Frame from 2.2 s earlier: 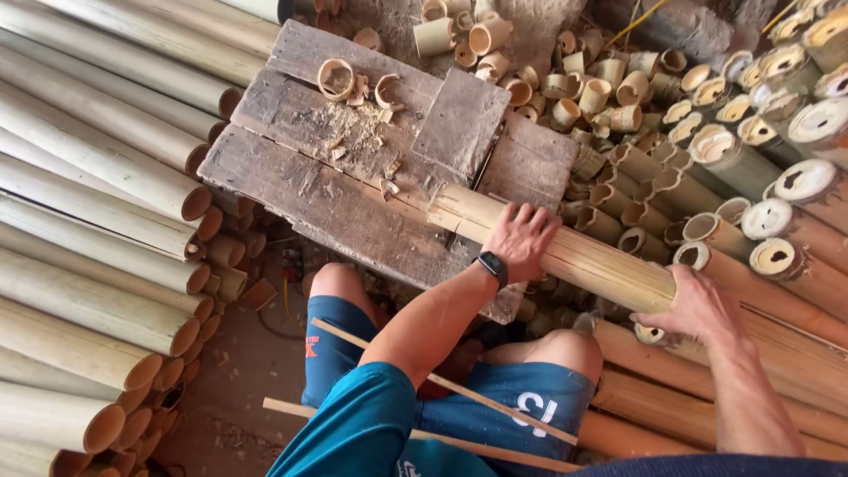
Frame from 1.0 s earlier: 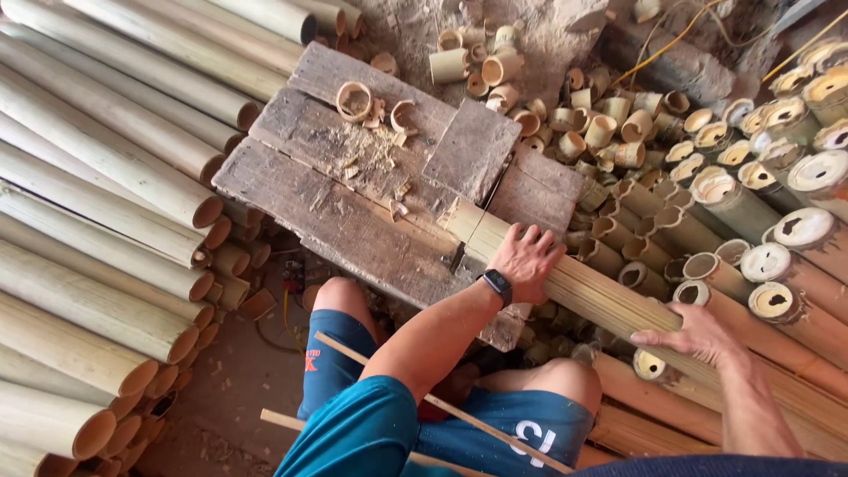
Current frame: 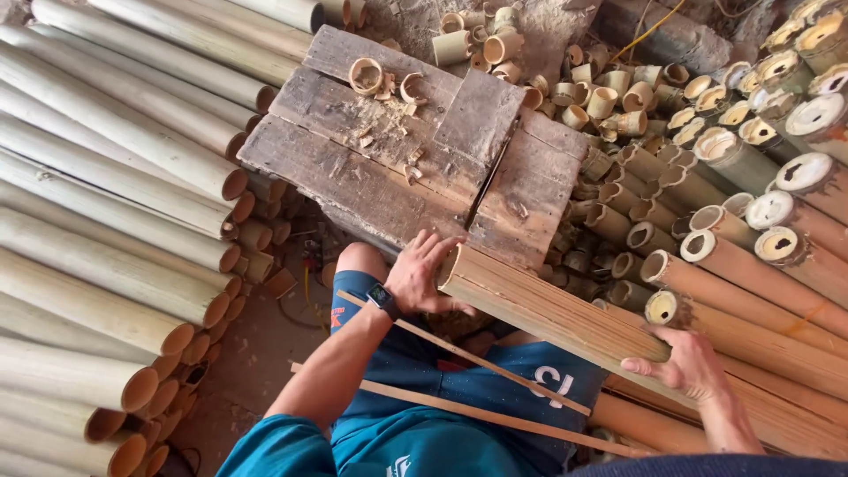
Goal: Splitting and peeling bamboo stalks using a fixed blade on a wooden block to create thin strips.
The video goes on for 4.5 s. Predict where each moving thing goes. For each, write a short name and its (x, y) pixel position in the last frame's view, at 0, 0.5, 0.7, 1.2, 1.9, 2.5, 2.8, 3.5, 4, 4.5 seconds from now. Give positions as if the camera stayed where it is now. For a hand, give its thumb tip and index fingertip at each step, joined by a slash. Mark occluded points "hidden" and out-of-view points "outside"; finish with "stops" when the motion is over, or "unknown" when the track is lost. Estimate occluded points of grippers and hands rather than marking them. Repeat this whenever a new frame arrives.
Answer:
bamboo pole with greenish streaks: (636, 351) (600, 338) (590, 334) (592, 328) (607, 342) (619, 358) (631, 357) (823, 303) (621, 304) (621, 287)
thin bamboo measuring strip: (623, 325) (562, 287) (559, 277) (578, 297) (613, 335) (621, 343) (638, 358) (651, 336) (660, 321) (672, 297)
left hand: (472, 317)/(464, 240) (462, 273)/(428, 222) (467, 275)/(429, 221) (467, 271)/(431, 241) (436, 246)/(423, 222) (433, 240)/(423, 237) (442, 245)/(428, 241) (605, 282)/(602, 190) (570, 236)/(562, 226) (467, 198)/(465, 177)
right hand: (628, 370)/(649, 327) (584, 368)/(608, 317) (591, 367)/(614, 314) (591, 356)/(619, 306) (592, 340)/(601, 315) (582, 348)/(591, 335) (625, 372)/(573, 350) (843, 341)/outside (576, 312)/(620, 248) (600, 310)/(616, 257)

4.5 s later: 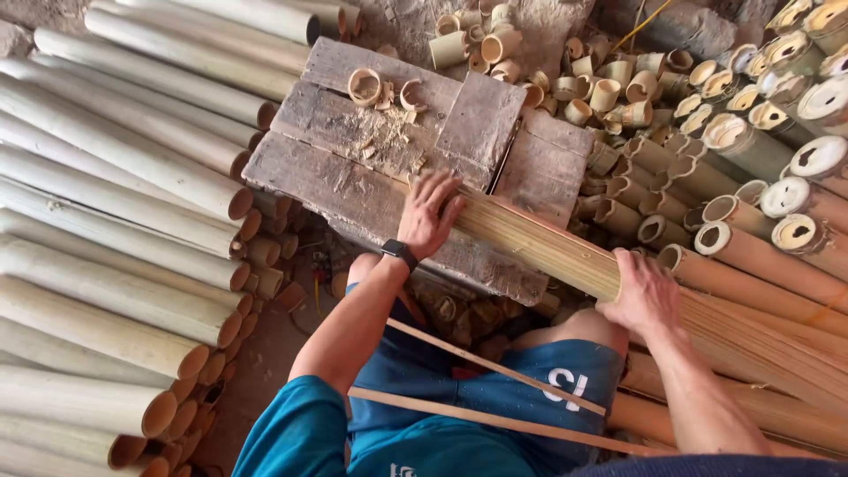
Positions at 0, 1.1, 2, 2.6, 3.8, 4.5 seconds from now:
bamboo pole with greenish streaks: (623, 282) (642, 252) (634, 250) (637, 246) (682, 366) (744, 377)
thin bamboo measuring strip: (676, 289) (681, 258) (672, 258) (676, 254) (666, 340) hidden
short bamboo node offcut: hidden hidden hidden hidden (435, 287) (470, 33)
left hand: (461, 203)/(457, 181) (470, 163)/(463, 174) (471, 175)/(465, 188) (470, 177)/(467, 186) (499, 262)/(493, 290) (577, 300)/(577, 225)
right hand: (604, 307)/(617, 251) (607, 291)/(637, 240) (597, 291)/(633, 244) (600, 282)/(635, 238) (628, 395)/(640, 324) (625, 385)/(657, 326)

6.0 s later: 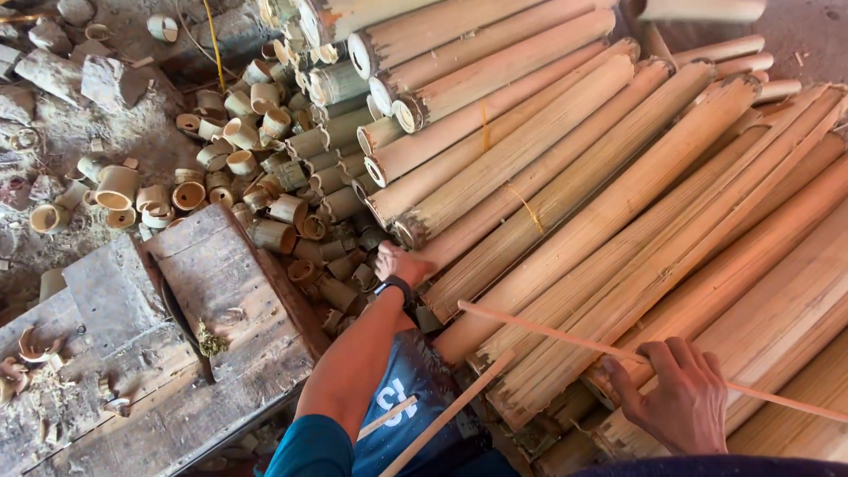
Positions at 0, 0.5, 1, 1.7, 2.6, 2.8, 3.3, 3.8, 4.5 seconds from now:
thin bamboo measuring strip: (656, 363) (642, 363) (447, 302) (432, 313) (449, 290) (452, 277) (425, 233) (406, 210) (397, 209)
smooth tan bamboo pole: (537, 172) (533, 202) (440, 293) (434, 311) (428, 302) (433, 302) (402, 260) (376, 248) (368, 251)
left hand: (433, 270)/(386, 241) (421, 314)/(404, 303) (283, 474)/(260, 411) (281, 476)/(233, 427) (258, 464)/(232, 426) (237, 440)/(194, 417) (323, 332)/(293, 302) (318, 316)/(275, 280) (300, 306)/(267, 272)
right hand: (605, 364)/(643, 360) (602, 349)/(600, 325) (412, 333)/(397, 321) (429, 352)/(411, 310) (454, 306)/(415, 279) (453, 313)/(416, 278) (409, 288)/(380, 244) (397, 274)/(375, 222) (393, 273)/(384, 216)

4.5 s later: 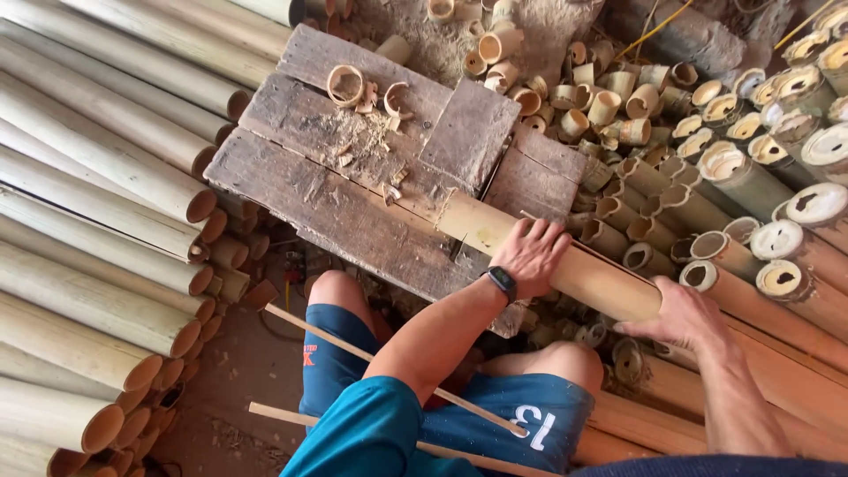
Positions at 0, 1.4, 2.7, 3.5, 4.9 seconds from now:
thin bamboo measuring strip: (689, 298) hidden (645, 389) (642, 398) (651, 364)
smooth tan bamboo pole: (643, 302) (655, 323) (643, 403) (641, 404) (617, 352)
left hand: (552, 272)/(571, 228) (562, 307)/(571, 253) (454, 346)/(434, 319) (433, 336)/(422, 336) (594, 316)/(579, 306)
right hand: (621, 329)/(657, 282) (615, 352)/(641, 307) (592, 384)/(601, 357) (723, 407)/(702, 387) (618, 358)/(632, 321)

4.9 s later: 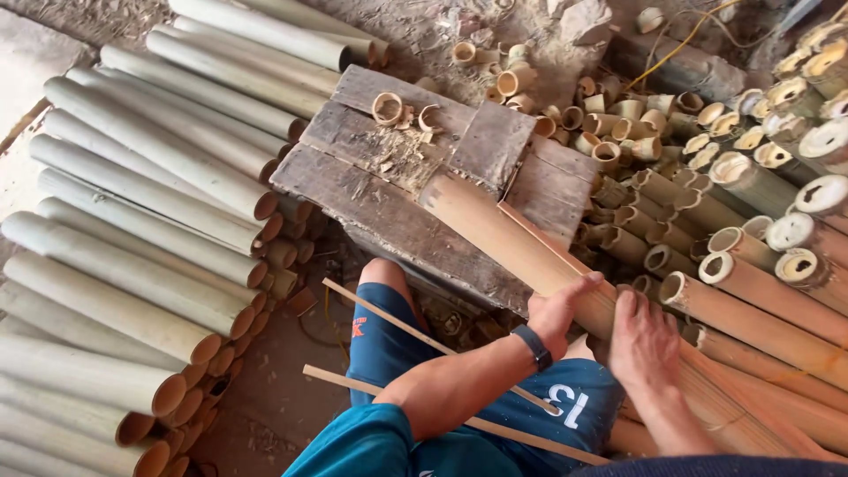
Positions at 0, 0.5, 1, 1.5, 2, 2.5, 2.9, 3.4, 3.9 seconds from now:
thin bamboo measuring strip: (649, 329) (674, 311) (673, 278) (662, 265) (667, 262) (667, 262) (667, 269) (667, 270) (680, 306)
smooth tan bamboo pole: (616, 318) (629, 307) (642, 297) (640, 289) (642, 284) (639, 283) (634, 292) (633, 294) (660, 330)
left hand: (591, 281)/(580, 280) (460, 253)/(462, 202) (460, 234)/(463, 187) (464, 231)/(467, 179) (480, 188)/(470, 187) (477, 171)/(468, 179) (472, 179)/(467, 175) (470, 186)/(463, 181) (470, 203)/(459, 192)
right hand: (619, 328)/(629, 290) (600, 324)/(616, 269) (596, 304)/(609, 253) (598, 298)/(612, 245) (600, 290)/(627, 243) (597, 286)/(628, 244) (593, 294)/(624, 253) (591, 294)/(621, 260) (595, 306)/(629, 294)

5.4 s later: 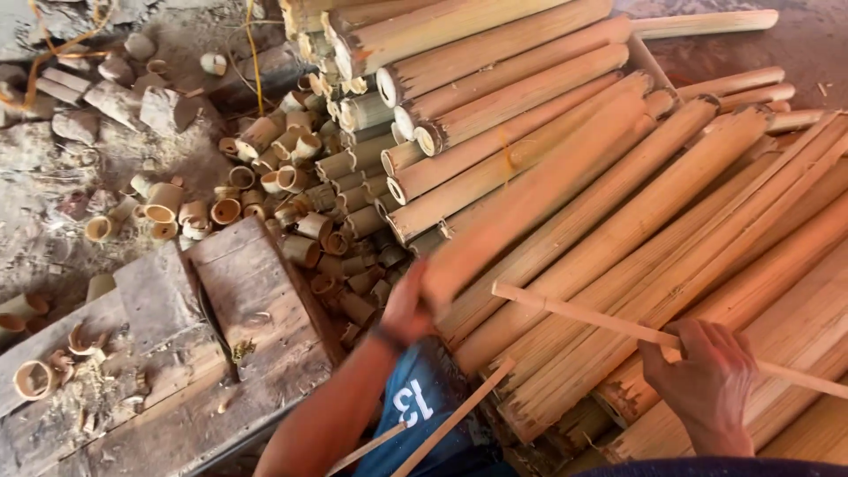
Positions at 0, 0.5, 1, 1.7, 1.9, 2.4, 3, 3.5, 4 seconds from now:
thin bamboo measuring strip: (669, 341) (668, 383) (690, 409) (720, 460) (753, 464) (794, 462) (634, 357) (612, 374) (534, 385)
bamboo pole with dark node end: (537, 192) (559, 191) stops
pale bamboo pole: (583, 212) (583, 212) (588, 208) (596, 185) (569, 158) (536, 169) stops
orange-tinted bamboo pole: (742, 294) (742, 294) (742, 294) (742, 294) (742, 294) (742, 294) (609, 345) (599, 358) (556, 366)
left hand: (425, 252)/(442, 251) (471, 290)/(434, 273) (480, 285)/(441, 301) (479, 285)/(457, 276) (499, 262)/(481, 225) (662, 472)/(633, 379) (405, 428)/(411, 364) (398, 430)/(402, 372) (384, 440)/(379, 366)
right hand: (645, 324)/(669, 336) (617, 379)/(653, 376) (613, 405)/(651, 390) (658, 444)/(694, 432) (718, 454)/(751, 459) (767, 459)/(789, 427) (543, 377)/(534, 353) (524, 392)/(513, 370) (530, 400)/(522, 355)

